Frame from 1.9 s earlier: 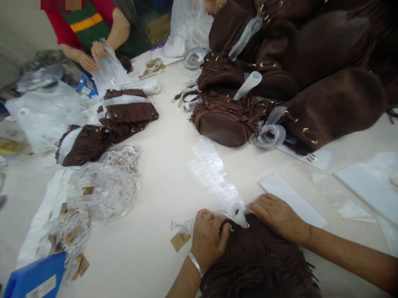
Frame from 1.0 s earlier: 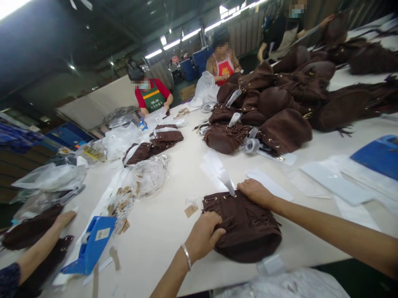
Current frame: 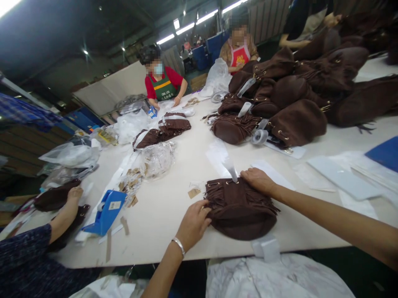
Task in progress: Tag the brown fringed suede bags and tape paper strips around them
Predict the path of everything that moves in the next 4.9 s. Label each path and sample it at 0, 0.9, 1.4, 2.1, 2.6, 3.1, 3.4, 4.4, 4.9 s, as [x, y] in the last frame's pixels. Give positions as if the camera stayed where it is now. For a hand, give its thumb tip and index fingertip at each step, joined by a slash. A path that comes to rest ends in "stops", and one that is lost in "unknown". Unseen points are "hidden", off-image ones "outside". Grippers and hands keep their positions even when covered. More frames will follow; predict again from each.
brown fringed suede bag with tag: [240, 208] [240, 209] [241, 206] [241, 204] [241, 206] [242, 206] [239, 200] [237, 198] [234, 200]
left hand: [207, 221]/[212, 212] [231, 221]/[235, 213] [226, 227]/[241, 222] [240, 242]/[244, 220] [247, 242]/[252, 226] [240, 231]/[245, 218] [236, 226]/[242, 215] [235, 220]/[239, 208] [232, 224]/[237, 210]
right hand: [245, 178]/[245, 179] [271, 223]/[270, 213] [284, 220]/[271, 215] [269, 227]/[250, 219] [255, 216]/[248, 199] [264, 184]/[257, 178] [277, 218]/[267, 212] [243, 242]/[237, 235] [249, 250]/[238, 239]

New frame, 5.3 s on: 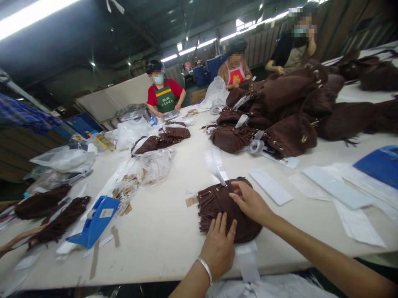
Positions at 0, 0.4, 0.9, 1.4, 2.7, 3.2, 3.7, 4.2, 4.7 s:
brown fringed suede bag with tag: [229, 210] [230, 211] [230, 211] [231, 214] [222, 189] [224, 192] [223, 189] [225, 193] [226, 198]
left hand: [235, 244]/[236, 222] [235, 218]/[230, 225] [232, 217]/[220, 195] [230, 215]/[221, 197] [211, 186]/[211, 185] [207, 196]/[208, 195] [202, 193]/[202, 193] stops
right hand: [233, 195]/[232, 186] [220, 182]/[221, 180] [230, 198]/[221, 194] [233, 202]/[224, 198] [217, 181]/[218, 185] [218, 183]/[215, 185] [219, 182]/[221, 187] [221, 182]/[218, 187] [230, 191]/[219, 188]

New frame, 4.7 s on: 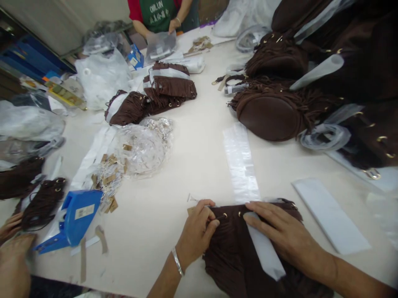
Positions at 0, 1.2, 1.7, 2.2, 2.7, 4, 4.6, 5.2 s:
brown fringed suede bag with tag: [260, 252] [254, 232] [258, 235] [261, 241] [268, 265] outside [271, 285] outside
folded white paper pad: [331, 215] [331, 215] [331, 215] [331, 215] [331, 215] [331, 215] [330, 213] outside
left hand: [215, 221]/[216, 224] [228, 233]/[229, 220] [225, 228]/[222, 220] [222, 222]/[221, 218] [254, 260]/[259, 256] outside outside/[270, 287] outside
right hand: [264, 226]/[244, 217] [249, 219]/[244, 217] [251, 220]/[247, 218] [246, 217]/[244, 217] [250, 228]/[249, 222] [327, 284]/[319, 279] [328, 235]/[344, 218] outside

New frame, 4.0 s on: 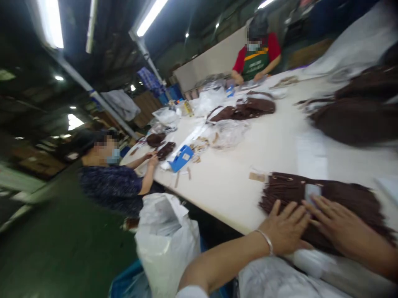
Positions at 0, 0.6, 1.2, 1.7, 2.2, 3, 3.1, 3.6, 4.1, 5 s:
brown fringed suede bag with tag: [322, 212] [265, 207] [269, 206] [267, 205] [264, 206] [264, 203] [265, 203] [262, 205] stops
folded white paper pad: [389, 192] [324, 190] [276, 249] [261, 227] [268, 235] [292, 243] stops
left hand: [308, 245]/[305, 217] [261, 225]/[266, 210] [261, 218]/[268, 208] [254, 215]/[272, 211] [253, 229]/[270, 219] [254, 230]/[273, 228] [255, 229]/[274, 228] [254, 231]/[274, 230] [290, 236]/[280, 232] [299, 228]/[304, 222]
right hand: [308, 219]/[295, 203] [311, 194]/[321, 185] [306, 264]/[283, 248] [278, 241]/[262, 227] [275, 241]/[267, 232] [316, 232]/[309, 226] [317, 231]/[312, 228] [310, 234]/[306, 236] [313, 238]/[308, 241] [271, 176]/[277, 181]

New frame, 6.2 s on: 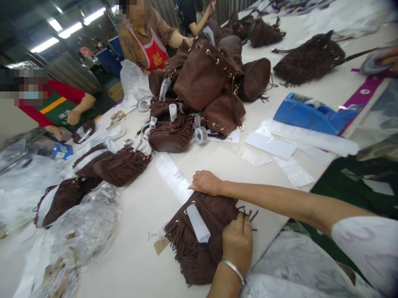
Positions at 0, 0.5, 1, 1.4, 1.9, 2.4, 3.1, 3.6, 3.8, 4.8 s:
left hand: [244, 227]/[247, 220] [246, 228]/[251, 216] [234, 224]/[233, 215] [229, 221]/[233, 214] [234, 225]/[240, 221] [235, 226]/[240, 224] [234, 235]/[232, 220] [219, 234]/[222, 213] [218, 232]/[223, 212] [225, 277]/[206, 257]
right hand: [189, 190]/[197, 186] [188, 189]/[196, 186] [238, 215]/[241, 210] [251, 224]/[241, 214] [250, 217]/[249, 219] [245, 221]/[242, 223] [248, 223]/[240, 221] [241, 249]/[226, 244] [256, 240]/[239, 235] [230, 242]/[221, 237]

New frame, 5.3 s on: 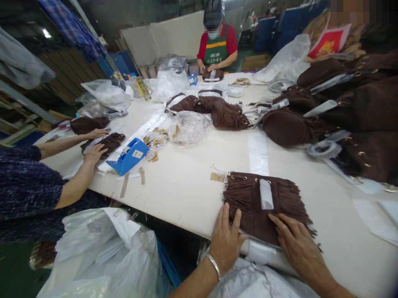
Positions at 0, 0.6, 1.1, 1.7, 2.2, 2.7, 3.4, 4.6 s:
left hand: [242, 234]/[238, 212] [252, 236]/[251, 217] [248, 235]/[250, 217] [249, 236]/[249, 217] [247, 233]/[252, 217] [247, 233]/[253, 219] [256, 243]/[256, 220] [254, 241]/[258, 218]
right hand: [279, 232]/[270, 217] [290, 234]/[276, 221] [228, 172]/[232, 172] [230, 171]/[230, 168] [291, 196]/[288, 186] [283, 231]/[276, 214] [285, 243]/[271, 227] [277, 234]/[266, 222]

